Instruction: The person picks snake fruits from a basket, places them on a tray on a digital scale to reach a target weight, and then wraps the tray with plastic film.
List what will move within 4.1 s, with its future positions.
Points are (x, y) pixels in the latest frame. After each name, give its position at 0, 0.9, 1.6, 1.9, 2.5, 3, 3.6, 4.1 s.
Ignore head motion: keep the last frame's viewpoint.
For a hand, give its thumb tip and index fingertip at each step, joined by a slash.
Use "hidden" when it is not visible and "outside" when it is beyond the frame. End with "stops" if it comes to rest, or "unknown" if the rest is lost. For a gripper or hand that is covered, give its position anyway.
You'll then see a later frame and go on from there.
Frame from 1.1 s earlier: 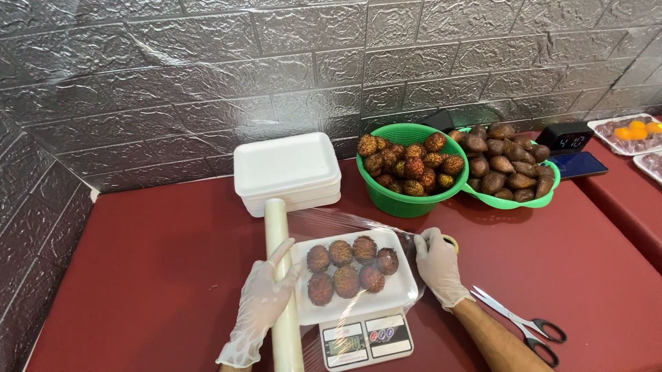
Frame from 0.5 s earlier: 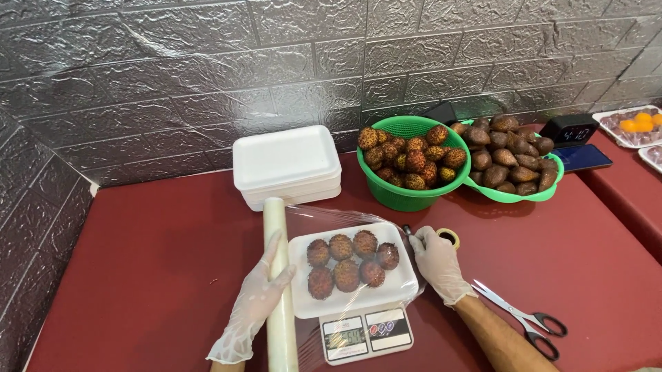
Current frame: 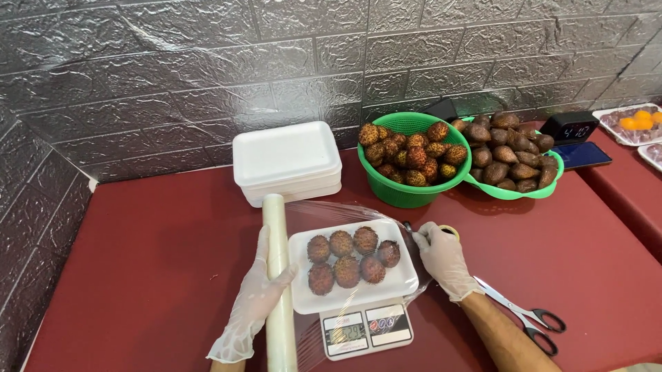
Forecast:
roll of clear plastic film: (278, 284) (276, 283) (277, 283) (277, 283) (279, 285) (279, 285) (270, 286) (262, 289)
left hand: (294, 265)/(263, 226) (295, 265)/(264, 229) (289, 265)/(261, 234) (288, 266)/(261, 235) (289, 265)/(261, 234) (287, 264)/(261, 235) (281, 265)/(274, 253) (266, 258)/(270, 267)
right hand: (418, 234)/(421, 239) (410, 239)/(413, 242) (403, 242)/(388, 234) (401, 242)/(385, 237) (400, 237)/(385, 251) (394, 241)/(382, 246) stops

